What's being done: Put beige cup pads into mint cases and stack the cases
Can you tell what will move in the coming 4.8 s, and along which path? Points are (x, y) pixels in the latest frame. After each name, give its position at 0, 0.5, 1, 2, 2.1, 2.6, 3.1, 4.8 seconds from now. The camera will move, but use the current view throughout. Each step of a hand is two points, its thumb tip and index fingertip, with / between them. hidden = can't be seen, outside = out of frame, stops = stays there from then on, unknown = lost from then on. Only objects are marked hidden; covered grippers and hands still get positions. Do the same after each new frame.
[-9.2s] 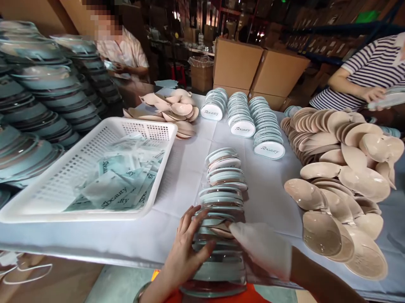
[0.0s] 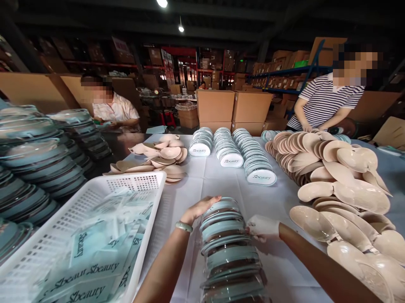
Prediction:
stack of mint cases: (229, 251) (232, 262) (232, 263) (234, 288) (233, 286) (231, 285) (240, 281) (240, 281)
left hand: (223, 196)/(222, 209) (223, 218)/(228, 212) (225, 222)/(231, 211) (225, 224)/(230, 213) (225, 223)/(230, 214) (227, 226)/(232, 217) (224, 290)/(216, 230) outside
right hand: (242, 233)/(254, 237) (233, 227)/(229, 227) (252, 250)/(267, 267) outside outside outside unknown

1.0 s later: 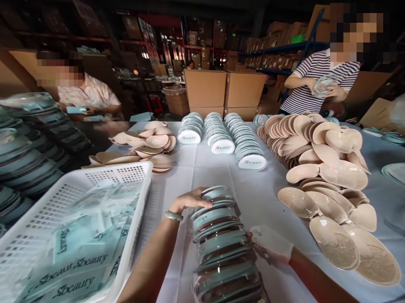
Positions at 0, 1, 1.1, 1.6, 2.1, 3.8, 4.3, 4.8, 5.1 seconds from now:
stack of mint cases: (221, 242) (224, 263) (223, 262) (220, 262) (228, 258) (228, 258) (221, 245) outside hidden
left hand: (214, 207)/(221, 196) (215, 208)/(221, 198) (214, 208)/(220, 198) (217, 210)/(223, 201) (212, 268)/(205, 215) outside outside/(193, 273) unknown
right hand: (241, 230)/(255, 243) (250, 286)/(253, 297) (251, 285)/(255, 293) (239, 283)/(251, 289) unknown

